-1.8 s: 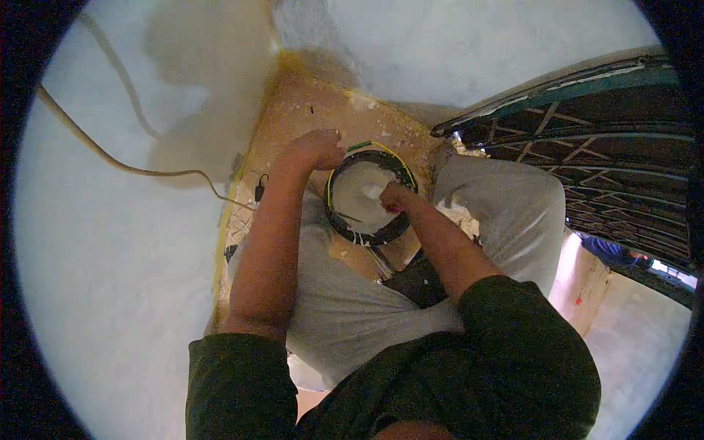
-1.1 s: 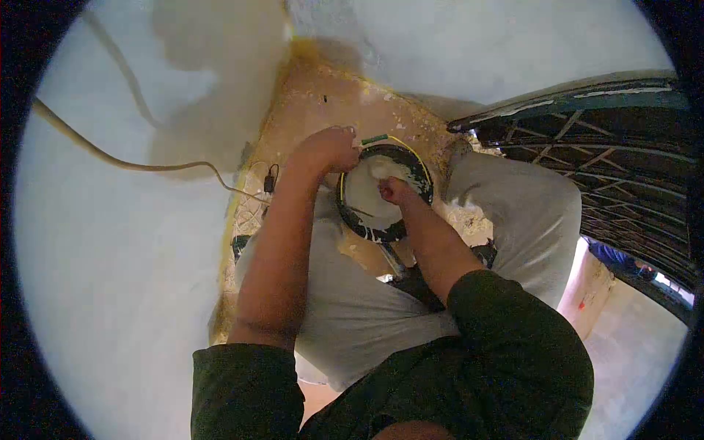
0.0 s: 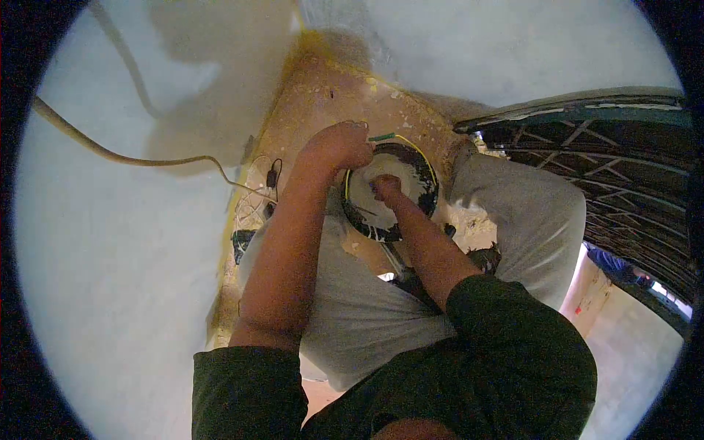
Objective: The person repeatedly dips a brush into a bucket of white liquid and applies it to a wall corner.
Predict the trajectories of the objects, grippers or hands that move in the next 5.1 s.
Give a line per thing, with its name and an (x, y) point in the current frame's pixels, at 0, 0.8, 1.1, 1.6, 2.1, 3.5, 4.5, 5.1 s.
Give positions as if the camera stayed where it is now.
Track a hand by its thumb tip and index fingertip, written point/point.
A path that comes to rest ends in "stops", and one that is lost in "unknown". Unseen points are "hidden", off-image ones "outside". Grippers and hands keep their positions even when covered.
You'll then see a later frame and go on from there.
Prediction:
paintbrush with red-tipped handle: (377, 181) (384, 169) (363, 200) (364, 208) (364, 203) (372, 173) (409, 169) (414, 73)
left hand: (362, 149)/(357, 139) (372, 148)/(360, 131) (372, 149)/(360, 132) (371, 147)/(362, 131) (371, 150)/(361, 136) (376, 155)/(363, 136) (328, 139)/(328, 135) (440, 134)/(425, 98)
right hand: (370, 189)/(374, 189) (380, 165)/(380, 171) (368, 192)/(373, 196) (361, 196)/(361, 196) (369, 202)/(373, 203) (378, 163)/(383, 168) (428, 175)/(411, 178) (419, 112)/(419, 101)

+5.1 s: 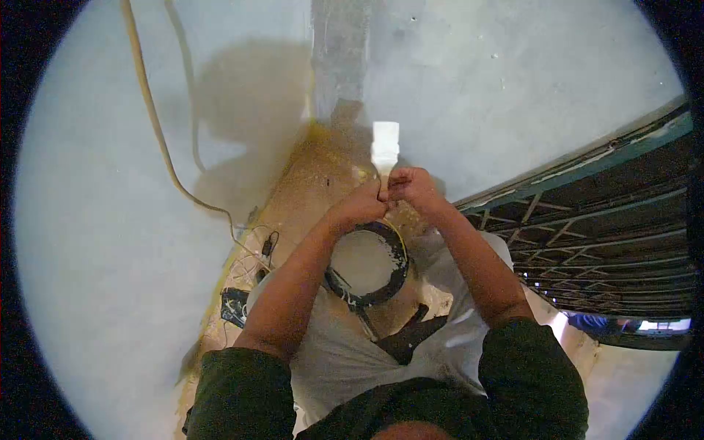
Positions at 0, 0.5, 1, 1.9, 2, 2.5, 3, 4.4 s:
paintbrush with red-tipped handle: (384, 167) (374, 147) (374, 157) (397, 106) (401, 131) (377, 141) (388, 44) (430, 45)
left hand: (398, 210)/(391, 185) (389, 172)/(388, 163) (374, 167)/(375, 166) (395, 119)/(403, 125) (398, 141)/(406, 150) (365, 151)/(365, 164) (328, 136)/(335, 130) (343, 125)/(350, 119)
right hand: (385, 195)/(387, 188) (419, 178)/(421, 173) (437, 187)/(440, 183) (420, 170)/(420, 166) (410, 162)/(406, 170) (373, 150)/(368, 155) (375, 47)/(366, 59) (428, 42)/(418, 60)

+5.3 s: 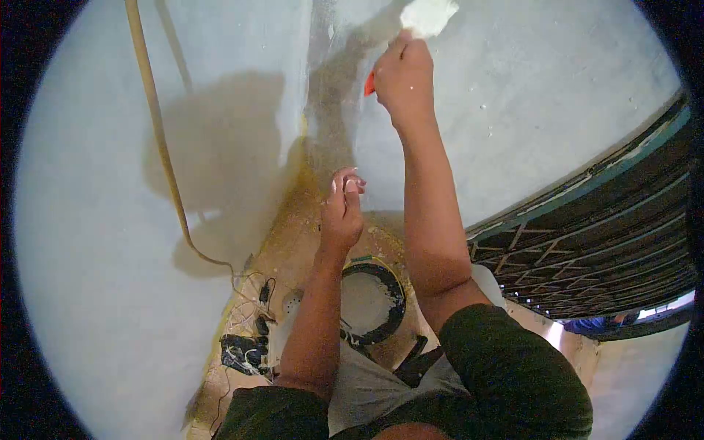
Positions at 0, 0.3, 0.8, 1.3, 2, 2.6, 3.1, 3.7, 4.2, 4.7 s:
paintbrush with red-tipped handle: (409, 36) (360, 135) (353, 30) (347, 165) (356, 159) (366, 107) (354, 212) (383, 171) (377, 203) (391, 186)
left hand: (351, 182)/(356, 172) (334, 181)/(335, 167) (327, 186)/(328, 172) (320, 188)/(325, 174) (323, 186)/(326, 173) (320, 184)/(321, 172) (320, 188)/(322, 177) (327, 192)/(328, 181) (332, 196)/(330, 185) (343, 201)/(340, 189)
right hand: (391, 49)/(380, 72) (345, 140)/(351, 144) (325, 64)/(331, 69) (331, 173)/(333, 173) (339, 169)/(343, 163) (360, 111)/(353, 129) (336, 200)/(343, 198) (376, 170)/(370, 182) (376, 201)/(370, 208) (386, 186)/(378, 195)

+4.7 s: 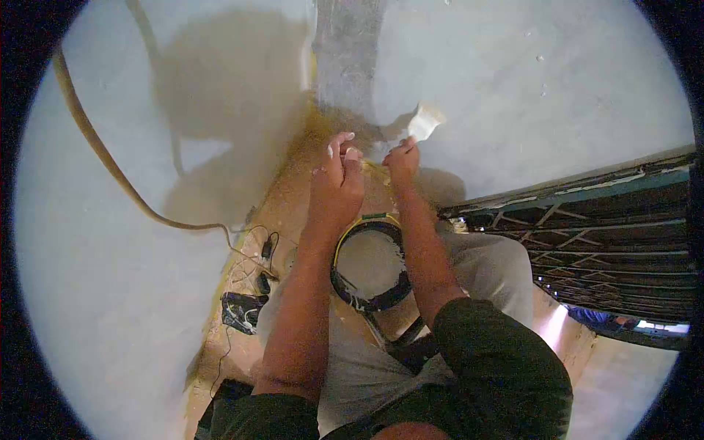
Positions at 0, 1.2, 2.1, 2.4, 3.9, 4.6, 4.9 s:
paintbrush with red-tipped handle: (414, 137) (454, 142) (455, 131) (558, 108) (519, 91) (487, 124) (538, 84)
left hand: (353, 154)/(350, 138) (348, 162)/(346, 151) (361, 167)/(357, 154) (363, 169)/(360, 156) (368, 170)/(369, 154) (369, 169)/(366, 152) (370, 167)/(367, 148)
right hand: (408, 136)/(397, 146) (451, 144)/(434, 154) (459, 129)/(445, 141) (555, 113)/(534, 121) (516, 90)/(510, 99) (489, 122)/(484, 128) (539, 93)/(514, 103)

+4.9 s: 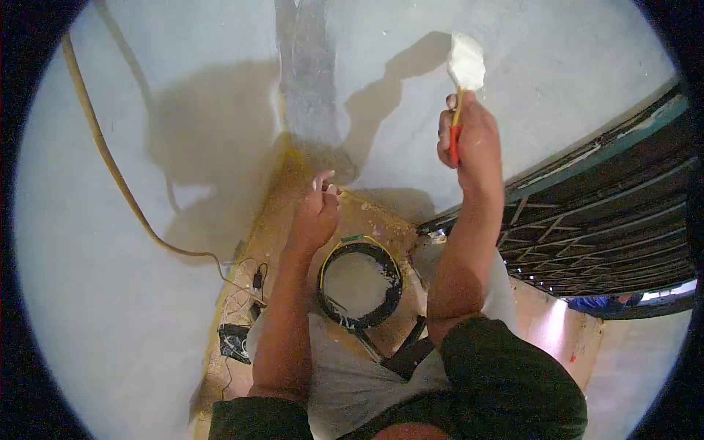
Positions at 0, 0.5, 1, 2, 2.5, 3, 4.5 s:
paintbrush with red-tipped handle: (463, 88) (360, 205) (369, 182) (368, 205) (406, 174) (377, 286) (346, 288)
left hand: (333, 188)/(331, 173) (332, 190)/(329, 179) (332, 191)/(329, 180) (333, 201)/(325, 189) (324, 231)/(319, 220) (320, 243)/(316, 231) (313, 255)/(305, 247)
right hand: (465, 96)/(445, 110) (356, 205)/(355, 212) (364, 180)/(359, 194) (367, 203)/(369, 211) (412, 177)/(400, 190) (375, 287)/(389, 286) (344, 288)/(351, 291)

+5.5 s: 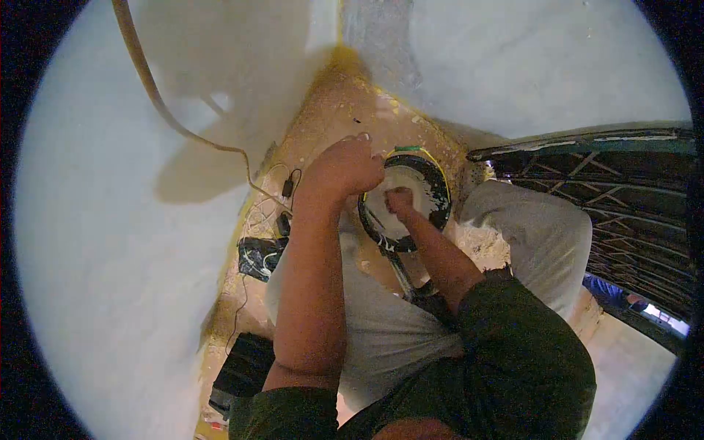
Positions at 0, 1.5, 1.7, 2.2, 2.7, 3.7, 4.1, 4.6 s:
paintbrush with red-tipped handle: (391, 199) (388, 208) (403, 199) (444, 138) (436, 197) (425, 135) (408, 94) (416, 69)
left hand: (375, 153)/(367, 149) (384, 150)/(370, 141) (337, 160)/(334, 157) (380, 189)/(362, 194) (382, 178)/(362, 183) (407, 197)/(385, 199) (411, 109)/(416, 118) (427, 84)/(416, 86)
right hand: (392, 195)/(395, 200) (388, 217)/(394, 219) (411, 202)/(410, 207) (459, 152)/(454, 153) (449, 198)/(447, 192) (438, 153)/(439, 153) (419, 124)/(421, 103) (424, 93)/(427, 77)

